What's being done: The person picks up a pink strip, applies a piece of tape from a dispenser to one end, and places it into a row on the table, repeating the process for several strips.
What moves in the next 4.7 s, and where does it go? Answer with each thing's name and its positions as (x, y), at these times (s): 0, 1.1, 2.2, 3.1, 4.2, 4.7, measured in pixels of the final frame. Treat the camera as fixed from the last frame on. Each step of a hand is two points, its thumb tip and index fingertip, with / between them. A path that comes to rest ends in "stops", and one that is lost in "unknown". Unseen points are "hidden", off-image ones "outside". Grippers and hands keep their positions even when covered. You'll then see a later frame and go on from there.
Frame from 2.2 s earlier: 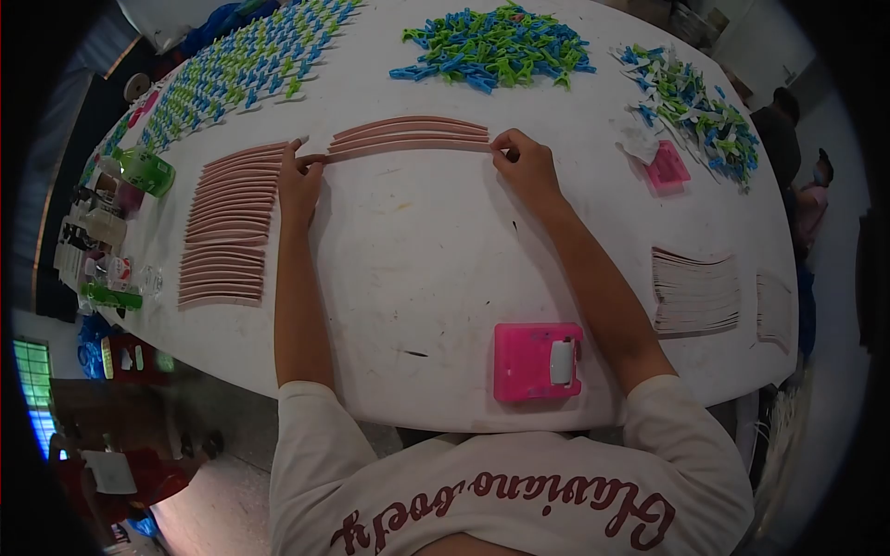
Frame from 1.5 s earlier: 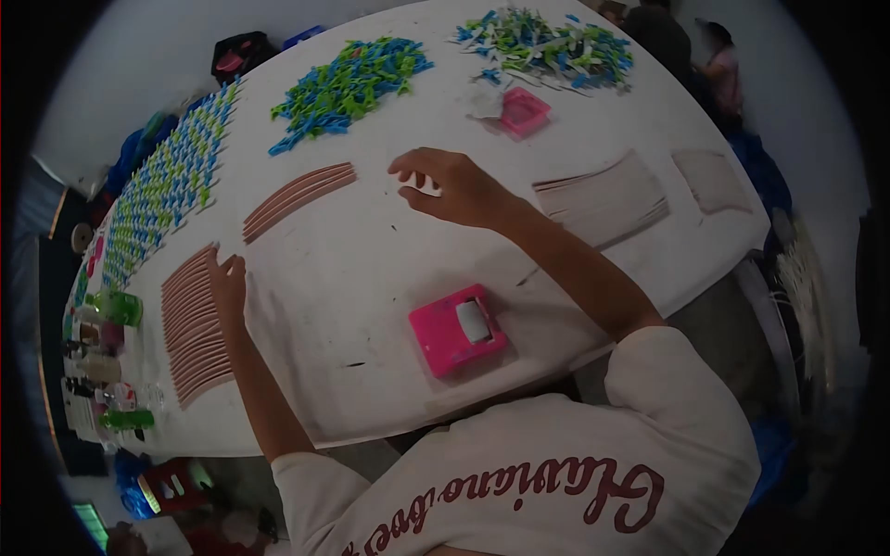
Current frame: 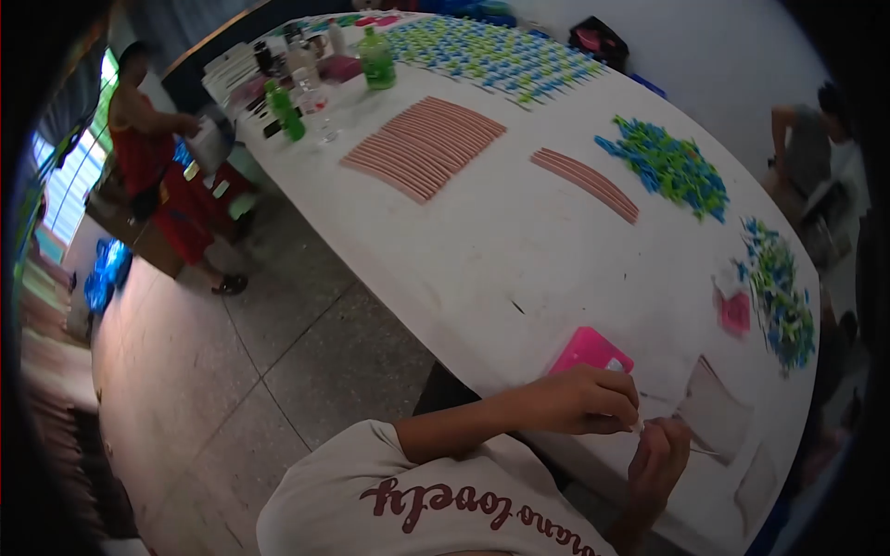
pink strip: (642, 428) (561, 308) (562, 300) (608, 370) (681, 438) (669, 413)
left hand: (615, 424)/(632, 401) (491, 256)/(503, 243) (492, 249)/(503, 241) (555, 329)/(558, 321) (636, 403)/(639, 394) (603, 352)/(602, 340)
right hand: (644, 431)/(650, 427) (628, 371)/(626, 360) (611, 373)/(605, 352) (663, 423)/(652, 402) (725, 489)/(734, 486) (729, 461)/(738, 460)

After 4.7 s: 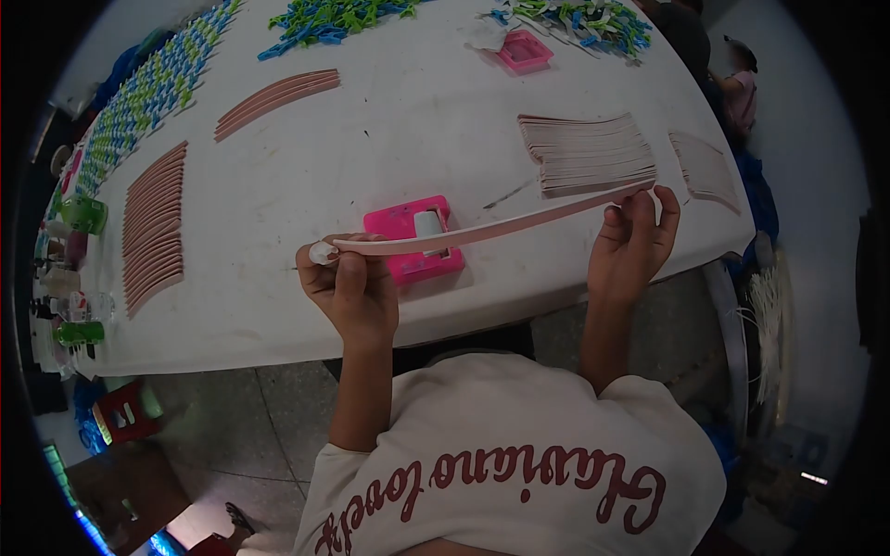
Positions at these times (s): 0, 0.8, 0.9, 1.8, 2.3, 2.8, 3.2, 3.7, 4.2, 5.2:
pink strip: (498, 229) (486, 216) (483, 212) (395, 204) (296, 181) (270, 117) stops
left hand: (346, 259)/(331, 252) (337, 263)/(326, 256) (332, 258)/(321, 255) (255, 251)/(247, 262) (202, 260)/(176, 256) (208, 160)/(195, 155) stops
right hand: (647, 198)/(658, 186) (642, 198)/(650, 186) (642, 199)/(647, 188) (556, 196)/(568, 193) (415, 135)/(421, 119) (338, 96)/(342, 85) (339, 96)/(343, 88) (338, 93)/(341, 85) (340, 89)/(341, 84) (339, 85)/(340, 83)

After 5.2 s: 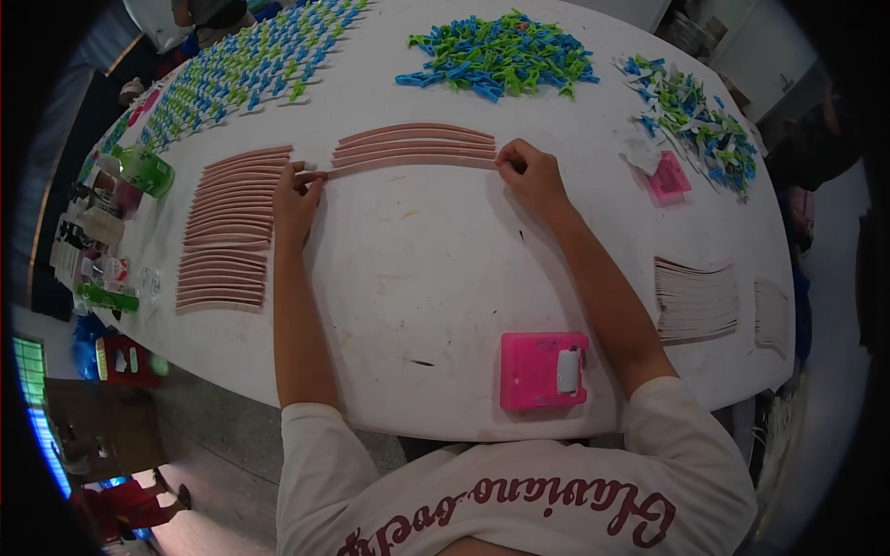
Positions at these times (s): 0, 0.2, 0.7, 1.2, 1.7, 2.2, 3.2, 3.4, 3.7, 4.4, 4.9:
pink strip: hidden hidden hidden hidden hidden (703, 345) (613, 440) (562, 432) (507, 441) (516, 437) (508, 382)
left hand: (319, 179)/(310, 166) (319, 179)/(310, 166) (319, 180)/(310, 165) (317, 179)/(307, 164) (266, 217)/(262, 205) (395, 428)/(382, 415) (577, 442)/(574, 442) (466, 427)/(445, 429) (419, 438)/(395, 444) (405, 435)/(375, 438) (387, 413)/(367, 397)
right hand: (501, 164)/(502, 161) (501, 163)/(503, 161) (502, 162)/(503, 158) (514, 154)/(516, 149) (669, 326)/(675, 321) (680, 354)/(683, 345) (640, 437)/(644, 431) (637, 423)/(634, 414) (603, 432)/(601, 416) (629, 429)/(621, 422) (584, 383)/(580, 380)

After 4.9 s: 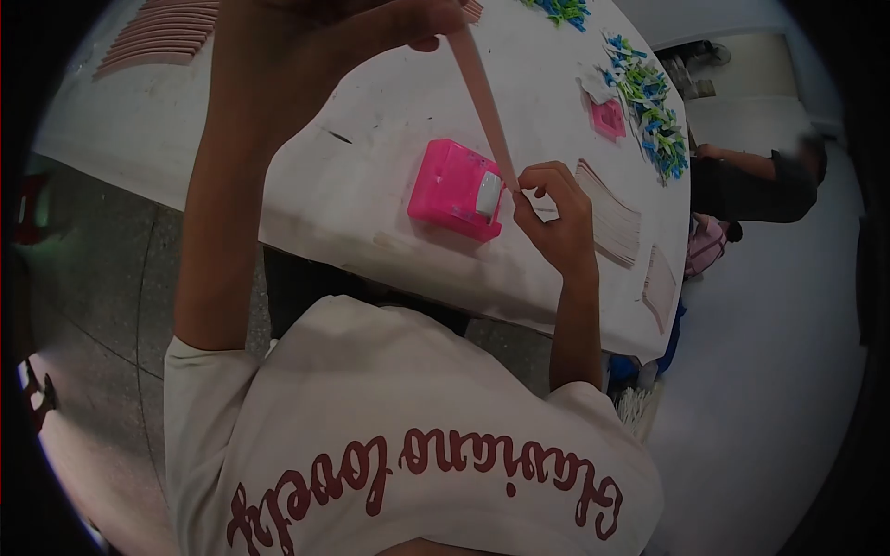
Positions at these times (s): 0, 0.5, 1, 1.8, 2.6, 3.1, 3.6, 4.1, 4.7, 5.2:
pink strip: (484, 101) (505, 95) (480, 96) (428, 149) (557, 217) (632, 247) (650, 243) (640, 195) (565, 153) (461, 33)
left hand: (384, 26)/outside (415, 23)/outside (384, 37)/(400, 4) (353, 115)/(364, 84) (499, 186)/(516, 169) (574, 223)/(588, 223) (555, 244)/(556, 250) (510, 164)/(481, 141) (404, 95)/(377, 74) (339, 10)/outside
right hand: (518, 194)/(521, 181) (507, 191)/(513, 174) (501, 190)/(503, 170) (523, 211)/(503, 190) (617, 271)/(607, 247) (670, 293)/(677, 282) (682, 276)/(692, 278) (676, 266)/(683, 266) (658, 221)/(669, 218) (545, 92)/(555, 79)

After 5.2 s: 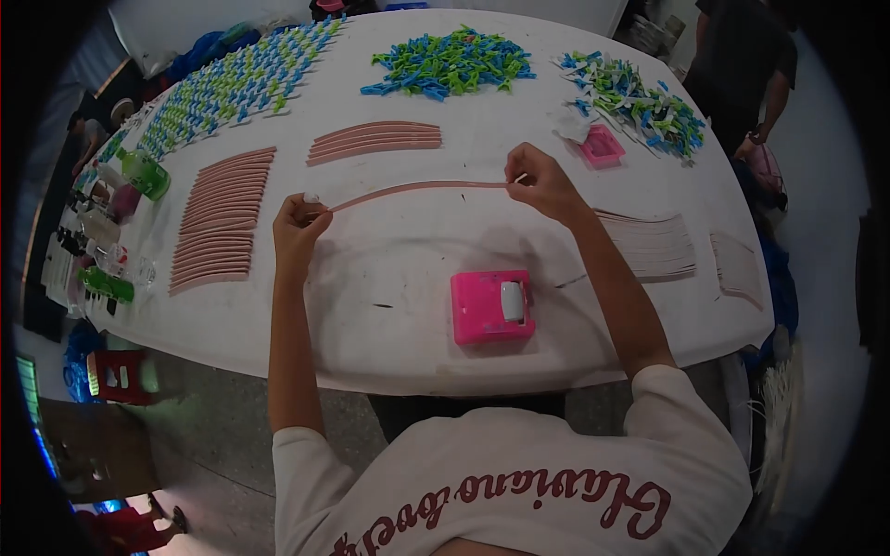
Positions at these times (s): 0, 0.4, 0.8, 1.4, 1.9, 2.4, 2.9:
pink strip: (419, 185) (375, 153) (374, 158) (376, 149) stops
left hand: (327, 213)/(316, 201) (303, 181)/(297, 166) (306, 180)/(300, 169) (305, 175)/(298, 161) stops
right hand: (510, 187)/(512, 171) (449, 154)/(452, 141) (445, 159)/(448, 147) (443, 153)/(448, 143) stops

